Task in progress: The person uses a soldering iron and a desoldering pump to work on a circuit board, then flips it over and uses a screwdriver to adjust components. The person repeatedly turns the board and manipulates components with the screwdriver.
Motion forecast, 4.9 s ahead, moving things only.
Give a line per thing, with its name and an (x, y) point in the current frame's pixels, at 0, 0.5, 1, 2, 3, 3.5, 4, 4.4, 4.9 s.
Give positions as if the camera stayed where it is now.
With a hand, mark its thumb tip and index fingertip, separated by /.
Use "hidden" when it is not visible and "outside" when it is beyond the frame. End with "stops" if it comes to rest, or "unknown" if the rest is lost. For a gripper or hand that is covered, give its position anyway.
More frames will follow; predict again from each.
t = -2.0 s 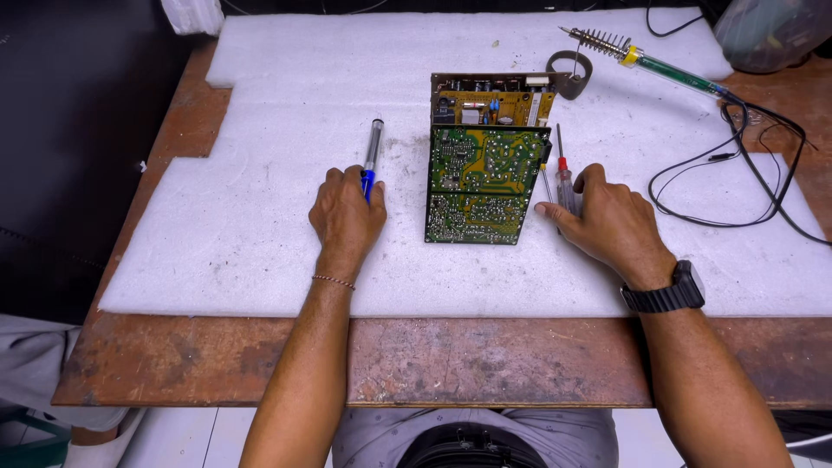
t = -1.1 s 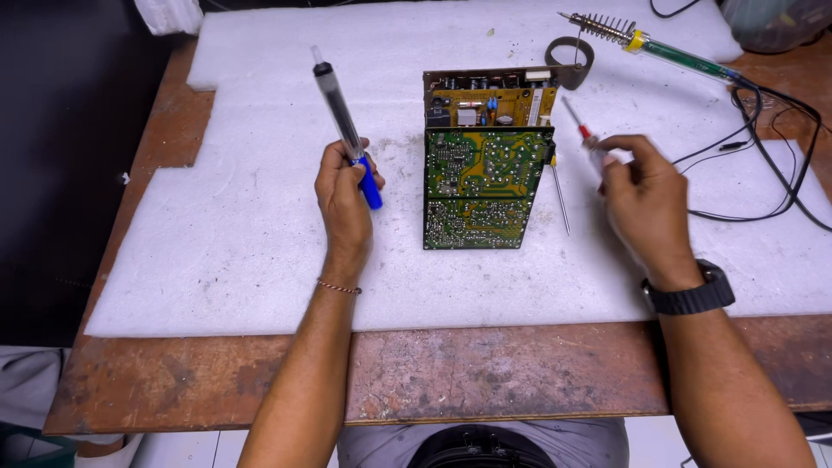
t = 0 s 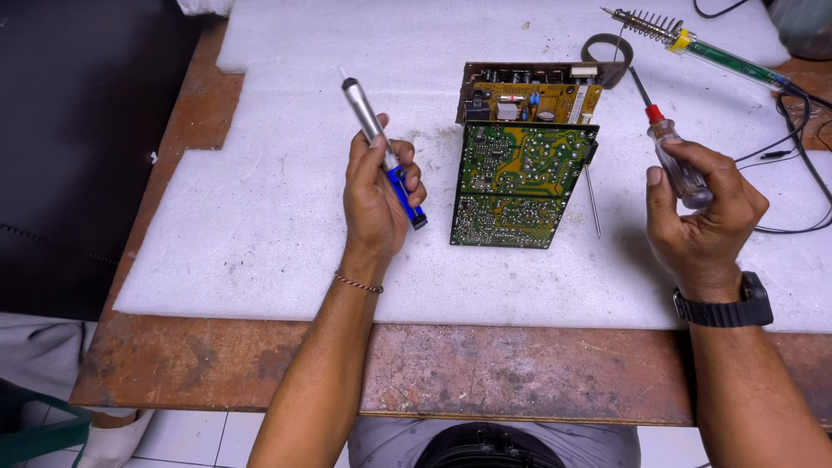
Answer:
blue and silver desoldering pump: (385, 152) (377, 127) (311, 130) (349, 166) (394, 166) (384, 164) (385, 168) (382, 184) (390, 165)
clear-handled screwdriver with red collar: (663, 133) (610, 167) (612, 160) (644, 165) (636, 166) (634, 166) (634, 169) (632, 169) (638, 162)
left hand: (381, 146)/(389, 128) (362, 151)/(380, 118) (335, 137)/(335, 120) (342, 161)/(349, 153) (410, 157)/(409, 162) (402, 158)/(396, 156) (398, 160)/(399, 167) (333, 148)/(385, 196) (392, 165)/(399, 148)
right hand: (658, 175)/(675, 155) (616, 208)/(602, 175) (613, 197)/(604, 172) (647, 173)/(665, 167) (638, 174)/(656, 169) (635, 176)/(654, 169) (636, 177)/(655, 169) (635, 178)/(654, 171) (641, 180)/(664, 167)

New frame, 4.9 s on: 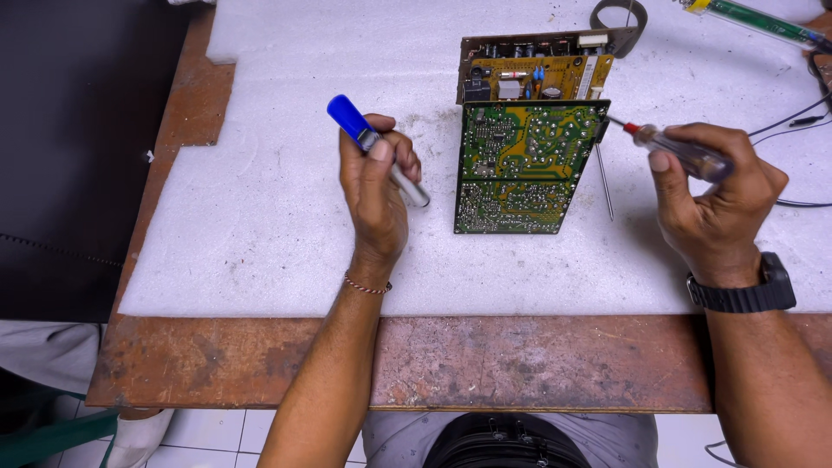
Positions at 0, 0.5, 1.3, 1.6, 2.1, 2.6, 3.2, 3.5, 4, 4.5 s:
blue and silver desoldering pump: (382, 155) (377, 142) (393, 153) (391, 153) (371, 160) (362, 165) (374, 158) (414, 194) (419, 193) (425, 190)
clear-handled screwdriver with red collar: (653, 138) (674, 129) (661, 135) (662, 135) (662, 136) (659, 137) (658, 136) stops
left hand: (385, 155)/(391, 137) (395, 140)/(382, 111) (418, 154)/(415, 156) (414, 156)/(410, 156) (344, 144)/(386, 171) (326, 149)/(372, 177) (365, 162)/(382, 153) (405, 191)/(428, 206) (409, 194)/(432, 206) (451, 207)/(436, 196)
right hand: (657, 158)/(682, 142) (667, 158)/(711, 140) (657, 157)/(694, 140) (657, 157)/(694, 141) (658, 158)/(696, 141) (655, 159)/(689, 142) (654, 158)/(685, 143) (652, 158)/(680, 143) stops

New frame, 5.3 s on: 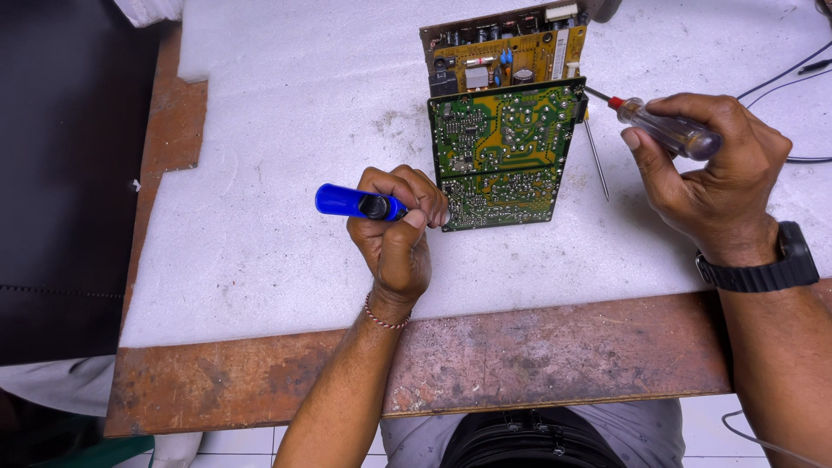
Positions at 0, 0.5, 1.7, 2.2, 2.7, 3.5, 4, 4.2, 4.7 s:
blue and silver desoldering pump: (394, 209) (395, 208) (386, 190) (386, 185) (367, 198) (378, 178) (382, 168) (390, 168) (382, 179)
clear-handled screwdriver with red collar: (634, 112) (639, 112) (692, 127) (688, 127) (685, 128) (703, 127) (674, 111) (664, 118) (658, 119)
left hand: (423, 221)/(410, 217) (421, 218)/(406, 208) (393, 199)/(393, 185) (390, 186)/(381, 169) (294, 182)/(374, 216) (378, 186)/(388, 168) (365, 175)/(379, 134) (377, 173)/(389, 134) (376, 180)/(387, 173)
right hand: (631, 133)/(662, 114) (635, 133)/(668, 114) (671, 113)/(690, 118) (660, 117)/(684, 119) (657, 117)/(681, 122) (743, 84)/(705, 107) (700, 83)/(683, 98) (687, 88)/(671, 103) (673, 95)/(668, 111)

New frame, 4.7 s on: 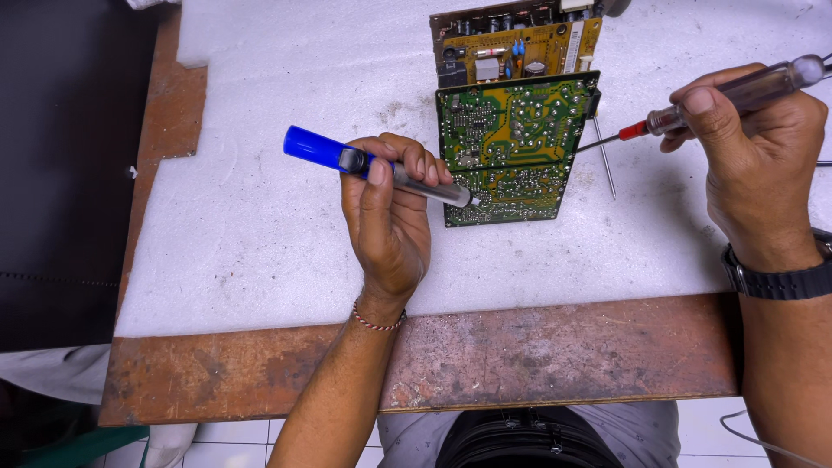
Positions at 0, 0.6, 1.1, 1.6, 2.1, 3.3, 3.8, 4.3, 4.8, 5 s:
blue and silver desoldering pump: (387, 173) (363, 188) (351, 170) (354, 170) (392, 188) (389, 186) (364, 194) (376, 180) (358, 171) (364, 178)
left hand: (381, 173)/(392, 166) (278, 190)/(377, 201) (307, 164)/(369, 161) (389, 171)/(371, 149) (421, 188)/(406, 184) (406, 190)/(393, 184) (373, 191)/(365, 187) (379, 200)/(382, 185) (351, 193)/(340, 132) (369, 192)/(373, 169)

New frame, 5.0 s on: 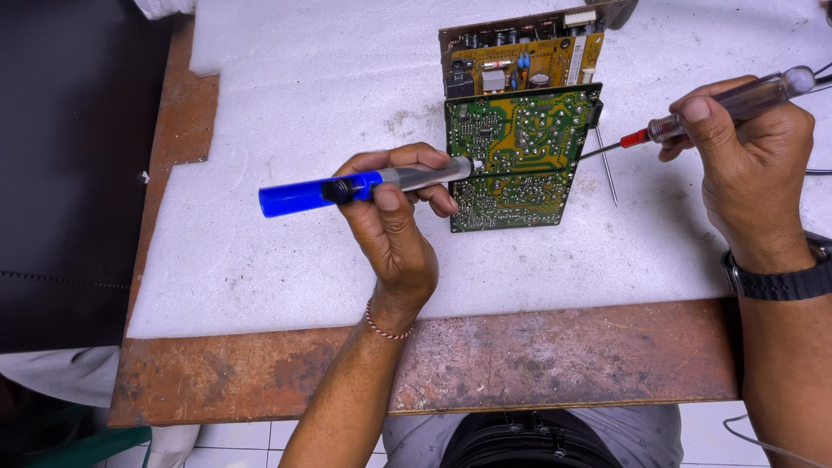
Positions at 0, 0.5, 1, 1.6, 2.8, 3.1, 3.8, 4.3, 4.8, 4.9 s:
blue and silver desoldering pump: (380, 183) (382, 186) (382, 185) (384, 185) (384, 185) (378, 186) (376, 191) (378, 189) (409, 192) (383, 179)
left hand: (385, 197)/(388, 175) (388, 198)/(392, 179) (386, 197)/(391, 179) (390, 196)/(394, 179) (393, 197)/(395, 179) (382, 198)/(388, 178) (384, 205)/(386, 185) (391, 198)/(387, 184) (387, 197)/(423, 186) (351, 183)/(399, 166)

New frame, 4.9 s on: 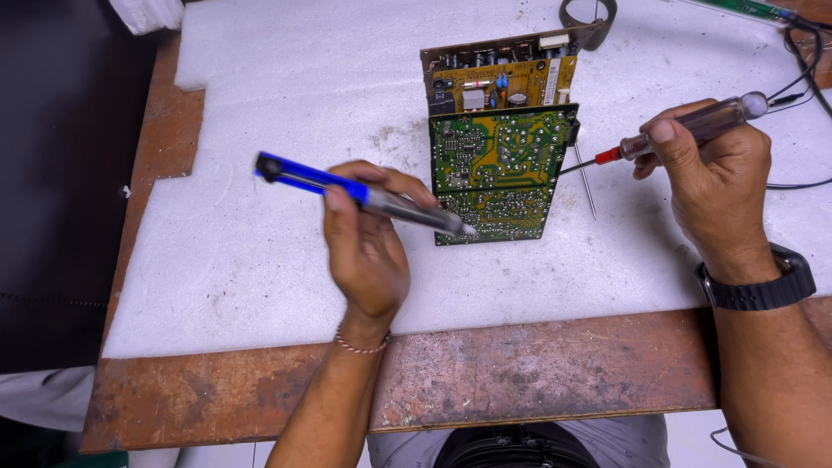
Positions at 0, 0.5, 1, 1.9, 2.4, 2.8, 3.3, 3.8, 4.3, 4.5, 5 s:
blue and silver desoldering pump: (365, 196) (327, 208) (366, 203) (350, 166) (327, 185) (328, 185) (330, 191) (340, 192) (354, 190) (356, 188) (347, 194)
left hand: (333, 201)/(381, 183) (227, 202)/(337, 228) (346, 190)/(354, 195) (341, 182)/(377, 162) (395, 186)/(384, 169) (397, 188)/(370, 178) (315, 209)/(369, 187) (342, 207)/(373, 186) (362, 201)/(383, 183) (364, 201)/(385, 182) (359, 202)/(380, 188)

